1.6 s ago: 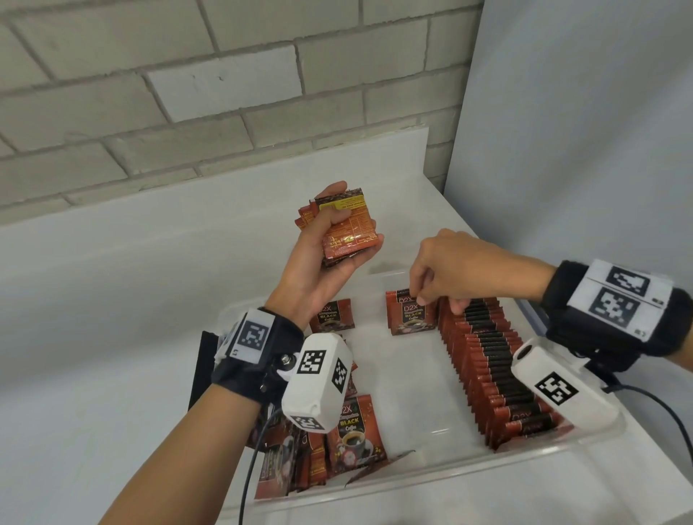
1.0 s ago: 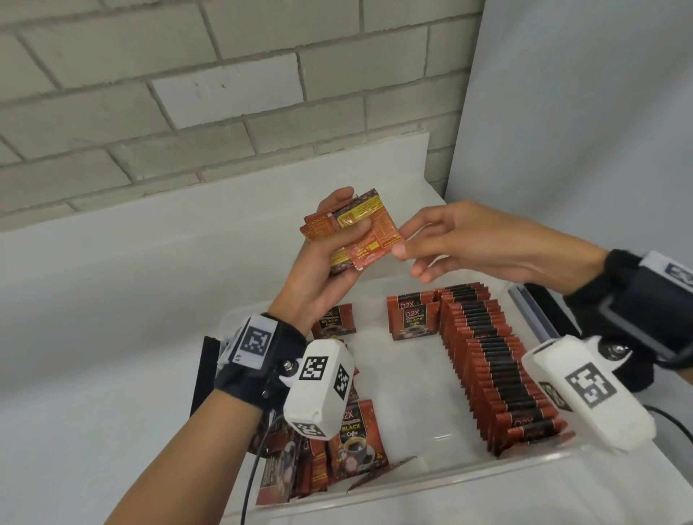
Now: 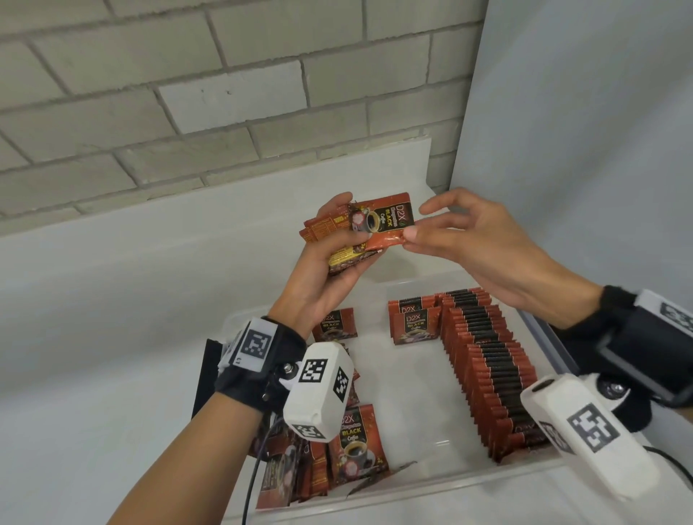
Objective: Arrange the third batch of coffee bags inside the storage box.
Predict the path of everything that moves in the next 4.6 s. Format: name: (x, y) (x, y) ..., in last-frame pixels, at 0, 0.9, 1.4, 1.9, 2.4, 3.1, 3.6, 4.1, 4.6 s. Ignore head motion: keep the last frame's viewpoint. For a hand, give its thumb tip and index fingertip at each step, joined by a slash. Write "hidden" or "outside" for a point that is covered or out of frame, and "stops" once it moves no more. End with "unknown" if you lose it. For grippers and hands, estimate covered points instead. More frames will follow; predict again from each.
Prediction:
small stack of red coffee bags: (340, 238) (338, 236) (340, 237) (344, 237) (355, 242) (366, 255) (342, 241) (331, 239) (340, 237)
red coffee bag: (382, 221) (409, 312) (414, 323) (415, 328) (417, 329) (417, 329) (417, 329) (417, 329) hidden
red coffee bag: (346, 241) (341, 241) (344, 241) (349, 243) (370, 246) (387, 235) (384, 243) (389, 242) (415, 326)
red coffee bag: hidden hidden hidden hidden hidden (369, 258) (346, 244) (338, 244) (345, 241)
left hand: (370, 240)/(360, 197) (350, 215)/(348, 197) (352, 216)/(352, 198) (352, 225)/(356, 199) (382, 238)/(377, 197) (362, 210)/(393, 215) (374, 228)/(369, 195) (344, 206)/(349, 194) (344, 203)/(350, 197)
right hand: (408, 229)/(414, 209) (411, 300)/(411, 298) (421, 307)/(423, 307) (422, 314)/(422, 309) (397, 257)/(399, 251) (412, 231)/(404, 219) (417, 251)/(397, 204) (407, 256)/(404, 248) (412, 312)/(410, 310)

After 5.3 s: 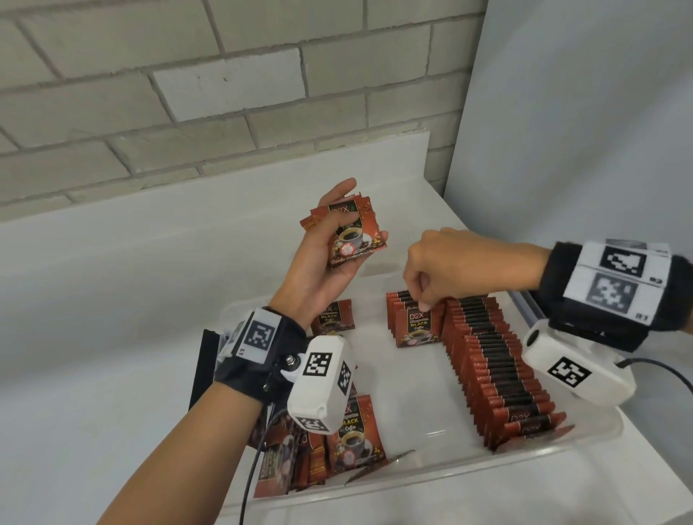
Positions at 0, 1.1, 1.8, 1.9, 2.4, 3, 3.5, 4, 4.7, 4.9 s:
small stack of red coffee bags: (346, 228) (356, 239) (353, 234) (354, 234) (362, 233) (369, 240) (354, 240) (347, 232) stops
red coffee bag: (352, 231) (389, 218) (418, 326) (418, 328) (423, 330) (423, 330) (423, 330) (423, 330) hidden hidden
red coffee bag: hidden hidden (358, 236) (359, 236) (370, 235) (384, 244) (392, 238) (389, 224) (413, 309) (417, 323)
left hand: (360, 218)/(361, 185) (400, 260)/(394, 206) (371, 231)/(376, 191) (375, 232)/(378, 191) (387, 231)/(384, 195) (383, 213)/(397, 209) (381, 226)/(396, 216) (379, 222)/(388, 208) (365, 214)/(372, 204) (371, 223)/(372, 206)
right hand: (416, 306)/(418, 301) (413, 208)/(405, 206) (421, 311)/(418, 309) (424, 314)/(419, 310) (417, 284)/(419, 282) (400, 220)/(394, 213) (422, 249)/(412, 236) (396, 243)/(392, 241) (419, 298)/(417, 292) (418, 310)/(417, 303)

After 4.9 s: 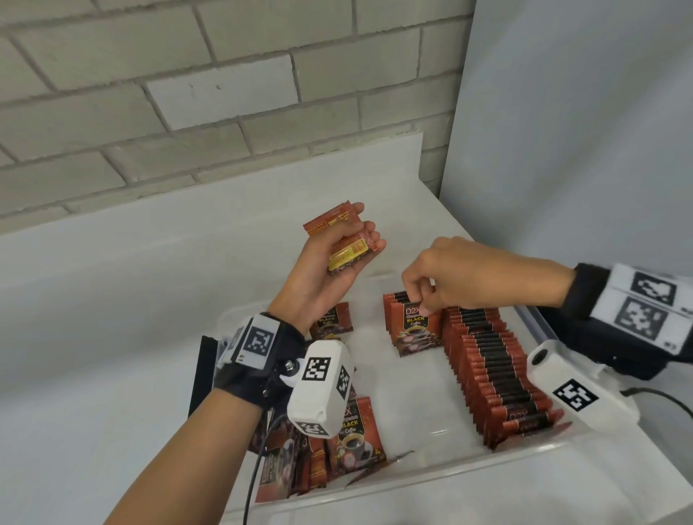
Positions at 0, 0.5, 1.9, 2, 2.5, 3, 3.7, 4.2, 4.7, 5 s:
red coffee bag: (341, 235) (344, 235) (400, 247) (409, 250) (416, 249) (415, 336) (414, 327) stops
left hand: (364, 226)/(366, 209) (369, 233)/(370, 223) (372, 220)/(391, 224) (382, 231)/(393, 226) (401, 268)/(396, 259) (411, 335)/(403, 332) (365, 308)/(390, 299) (382, 351)/(424, 332) (390, 356)/(417, 338) (384, 355)/(407, 339)
right hand: (414, 311)/(413, 304) (422, 320)/(418, 312) (413, 229)/(404, 218) (418, 227)/(404, 212) (436, 256)/(430, 252) (424, 352)/(418, 354) (407, 365)/(415, 358) (409, 360)/(413, 358) (417, 341)/(415, 345) (417, 345)/(412, 350)

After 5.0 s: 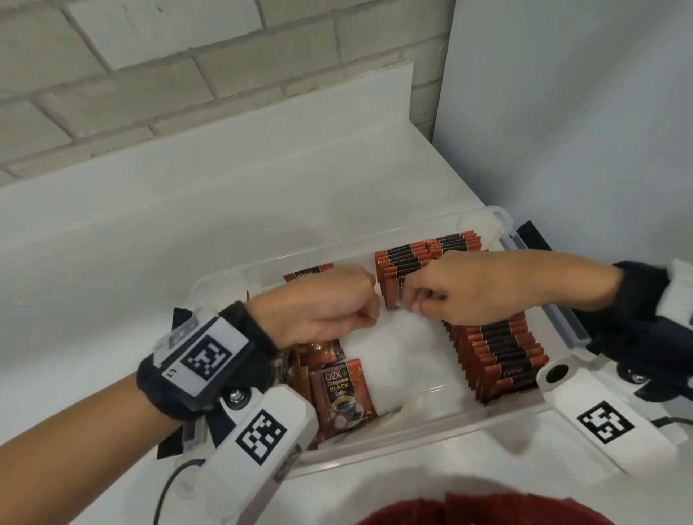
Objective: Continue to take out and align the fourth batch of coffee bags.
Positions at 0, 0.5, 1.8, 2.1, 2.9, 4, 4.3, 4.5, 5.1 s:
large bunch of red coffee bags: (336, 398) (336, 398) (303, 362) (319, 314) (479, 171) (481, 179) (476, 182) (476, 182) (432, 176)
loose pile of orange-red coffee bags: (309, 356) (309, 356) (309, 356) (309, 356) (316, 392) (313, 386) (316, 398) (314, 409) (320, 411)
left hand: (372, 317)/(396, 299) (331, 402)/(368, 419) (317, 350)/(328, 332) (341, 280)/(349, 262) (352, 365)/(391, 354) (311, 348)/(302, 333) (335, 347)/(357, 338) (345, 405)/(391, 394) (392, 245)/(391, 234)
right hand: (407, 305)/(402, 310) (381, 396)/(361, 373) (341, 316)/(326, 321) (316, 296)/(289, 285) (539, 173)/(460, 168) (527, 169)/(447, 170) (515, 174)/(440, 171) (521, 175)/(441, 172) (434, 171)/(403, 161)

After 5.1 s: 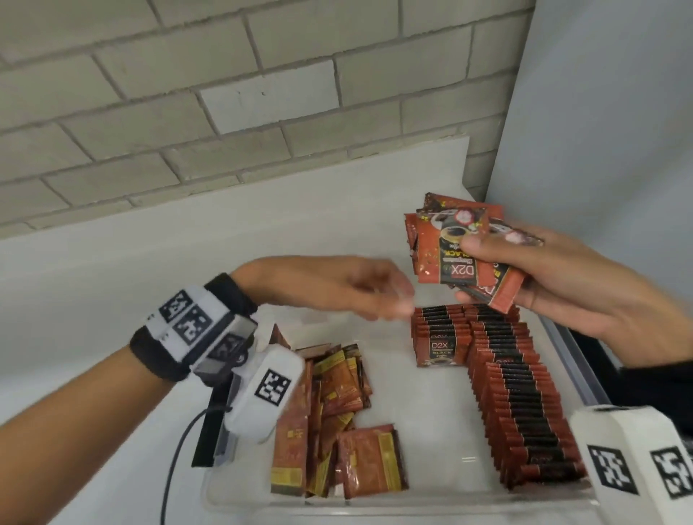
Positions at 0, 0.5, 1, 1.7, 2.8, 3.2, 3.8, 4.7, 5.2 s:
large bunch of red coffee bags: (468, 250) (419, 253) (404, 245) (404, 240) (396, 236) (383, 224) (393, 221) (404, 228) (404, 238)
left hand: (421, 311)/(425, 297) (416, 224)/(440, 194) (402, 246)/(416, 223) (397, 248)/(398, 205) (364, 211)/(390, 211) (369, 229)/(370, 202) (356, 208)/(371, 182) (380, 228)/(389, 222) (370, 219)/(385, 223)
right hand: (468, 248)/(443, 233) (412, 250)/(405, 220) (418, 245)/(439, 206) (433, 237)/(432, 213) (423, 247)/(419, 229) (418, 242)/(410, 231) (430, 224)/(421, 215) (441, 222)/(437, 207) (424, 236)/(413, 216)

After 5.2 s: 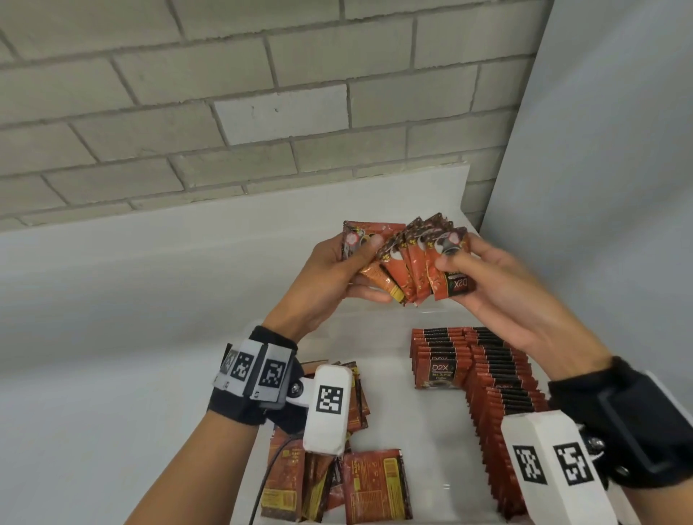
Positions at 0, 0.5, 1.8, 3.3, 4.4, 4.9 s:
large bunch of red coffee bags: (412, 259) (423, 244) (401, 284) (452, 288) (427, 310) (430, 314)
left hand: (381, 239)/(394, 243) (384, 237)/(392, 241) (436, 291)/(441, 275) (433, 258)/(450, 238) (404, 232)/(479, 294) (477, 297)/(481, 283)
right hand: (432, 258)/(421, 238) (449, 244)/(441, 227) (385, 345)/(365, 254) (458, 284)/(464, 224) (406, 353)/(398, 262) (434, 379)/(445, 246)

